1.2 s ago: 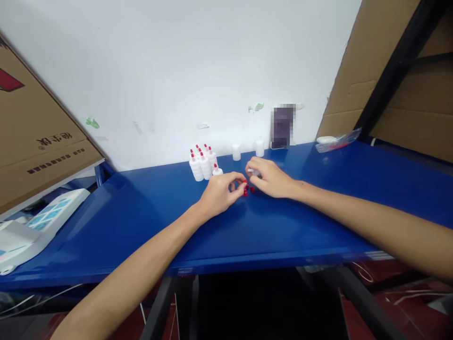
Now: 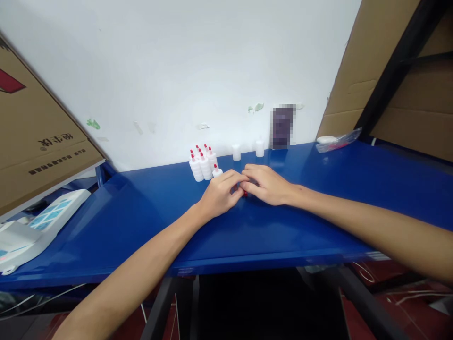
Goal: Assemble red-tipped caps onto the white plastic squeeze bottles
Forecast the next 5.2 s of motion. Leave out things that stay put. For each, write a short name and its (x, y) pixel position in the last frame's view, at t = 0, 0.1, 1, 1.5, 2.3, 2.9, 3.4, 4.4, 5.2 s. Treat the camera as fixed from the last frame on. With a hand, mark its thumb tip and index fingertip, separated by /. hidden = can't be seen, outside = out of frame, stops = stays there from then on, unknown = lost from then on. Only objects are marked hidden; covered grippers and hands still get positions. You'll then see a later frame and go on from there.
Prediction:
white squeeze bottle: hidden hidden hidden hidden (251, 163) (250, 171) (250, 172) (249, 173) (248, 177)
left hand: (242, 185)/(249, 183) (242, 187)/(251, 183) (243, 182)/(246, 181) (214, 153)/(212, 154) (239, 188)/(243, 186) (249, 203)/(254, 193) (249, 202)/(254, 194) (248, 201)/(250, 202) (242, 183)/(243, 181)
right hand: (242, 184)/(250, 188) (243, 185)/(251, 189) (240, 179)/(241, 184) (244, 174)/(245, 179) (250, 171)/(241, 175) (250, 172)/(241, 171) (250, 174)/(241, 174) (250, 175)/(242, 175) (242, 183)/(237, 181)

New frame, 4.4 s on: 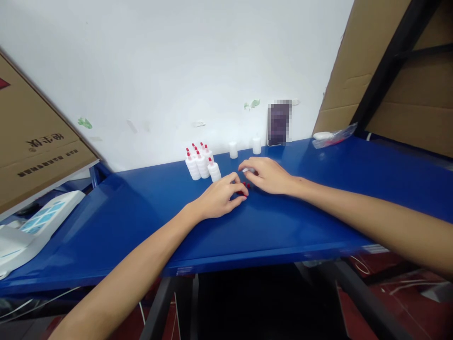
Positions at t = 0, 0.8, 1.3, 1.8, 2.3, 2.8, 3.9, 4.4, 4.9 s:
white squeeze bottle: (246, 170) (245, 174) (242, 172) (241, 174) (239, 175) (208, 159) hidden hidden hidden
left hand: (246, 199)/(247, 199) (239, 180)/(240, 178) (239, 184)/(245, 177) (239, 184)/(245, 177) (237, 177)/(240, 174) (207, 151)/(209, 149) (227, 183)/(233, 176) (228, 183)/(233, 179) (236, 191)/(247, 182)
right hand: (247, 172)/(239, 173) (239, 181)/(234, 178) (242, 183)/(229, 171) (243, 183)/(232, 172) (238, 178)/(231, 165) (248, 169)/(248, 176) (258, 158)/(256, 157) (260, 151)/(264, 137) (257, 146)/(258, 148)

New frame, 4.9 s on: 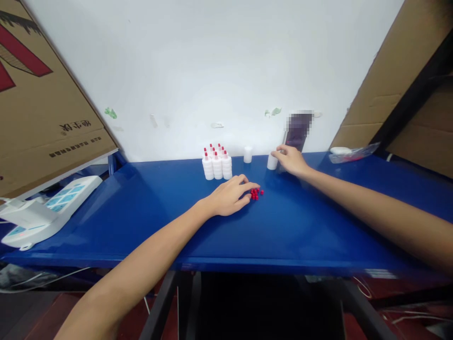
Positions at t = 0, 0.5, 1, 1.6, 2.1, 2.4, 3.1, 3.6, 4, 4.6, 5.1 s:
white squeeze bottle: (273, 161) (280, 173) (280, 175) (278, 176) (275, 183) (274, 185) (276, 187) (276, 188) (276, 190) (273, 188) (270, 186)
small red cap: hidden hidden (267, 204) (264, 214) (267, 215) (267, 214) (266, 187) (266, 183) (264, 182) (261, 181) (258, 180)
left hand: (250, 195)/(261, 188) (262, 204)/(267, 195) (262, 209)/(271, 206) (266, 215)/(267, 216) (268, 215)/(269, 217) (266, 214)/(269, 217) (263, 189)/(267, 191) (259, 187)/(270, 190) (261, 190)/(271, 189) (262, 193)/(272, 192) (260, 185)/(266, 176)
right hand: (273, 153)/(273, 155) (278, 165)/(278, 170) (277, 165)/(276, 172) (274, 169)/(266, 170) (269, 185)/(260, 183) (269, 188)/(259, 186) (271, 189)/(266, 193) (265, 186)/(268, 194) (263, 188)/(267, 196) (262, 189)/(269, 199) (259, 183)/(256, 188)

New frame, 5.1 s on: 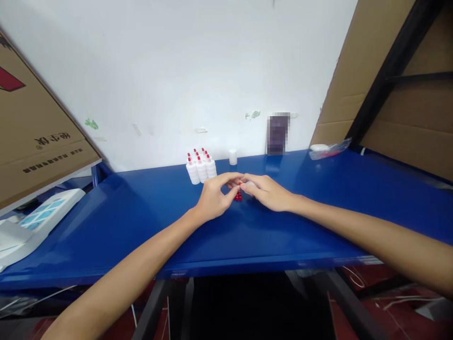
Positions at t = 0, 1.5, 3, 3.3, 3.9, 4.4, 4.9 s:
white squeeze bottle: (248, 187) hidden hidden (225, 177) (224, 187) (223, 183) (223, 183)
small red cap: (239, 181) hidden hidden (219, 171) (220, 175) stops
left hand: (241, 187)/(246, 177) (237, 180)/(241, 178) (247, 198)/(254, 194) (225, 173)/(224, 174) (225, 178)/(224, 179) (239, 199)/(242, 199) (239, 201)/(244, 200)
right hand: (241, 185)/(239, 190) (240, 189)/(246, 202) (241, 195)/(247, 205) (245, 181)/(246, 194) (248, 180)/(252, 193) stops

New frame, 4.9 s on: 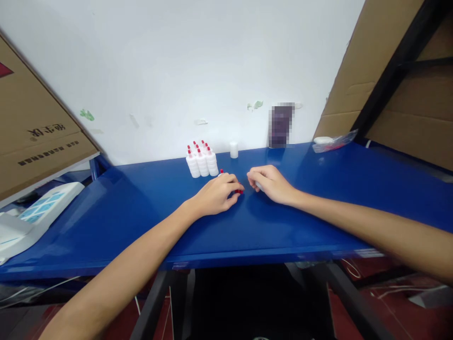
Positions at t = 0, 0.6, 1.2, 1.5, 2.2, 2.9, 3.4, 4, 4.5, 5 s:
left hand: (240, 194)/(245, 193) (242, 198)/(248, 198) (244, 200)/(248, 200) (242, 199)/(248, 200) (240, 200)/(246, 195) (232, 200)/(242, 198) (234, 195)/(242, 195) (234, 191)/(242, 192) (232, 196)/(242, 198) (234, 199)/(245, 197)
right hand: (248, 174)/(254, 187) (249, 172)/(252, 185) (248, 172)/(251, 186) (246, 174)/(251, 188) (249, 187)/(246, 189) (249, 198)/(245, 196) (247, 197)/(243, 197) (247, 197)/(243, 198) (246, 197)/(245, 197) (246, 197)/(249, 198)

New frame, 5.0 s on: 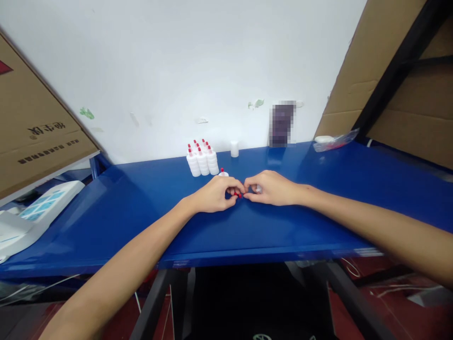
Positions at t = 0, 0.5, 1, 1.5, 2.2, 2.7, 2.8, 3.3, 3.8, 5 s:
white squeeze bottle: (256, 189) (257, 188) (257, 189) (257, 189) (259, 190) (260, 184) (261, 184) (271, 179) (268, 177) (255, 185)
left hand: (234, 198)/(245, 195) (238, 199)/(247, 197) (239, 194)/(239, 191) (246, 200)/(235, 194) (245, 198)/(237, 197) (245, 194)/(233, 201) (245, 194)/(232, 201) (246, 194)/(230, 201) (246, 192)/(229, 201) (243, 185)/(239, 190)
right hand: (247, 196)/(249, 197) (248, 197)/(251, 198) (248, 196)/(246, 198) (249, 196)/(246, 198) (254, 195)/(246, 201) (257, 192)/(241, 186) (257, 191)/(244, 185) (257, 168)/(263, 181) (257, 166)/(257, 172) (244, 191)/(249, 193)

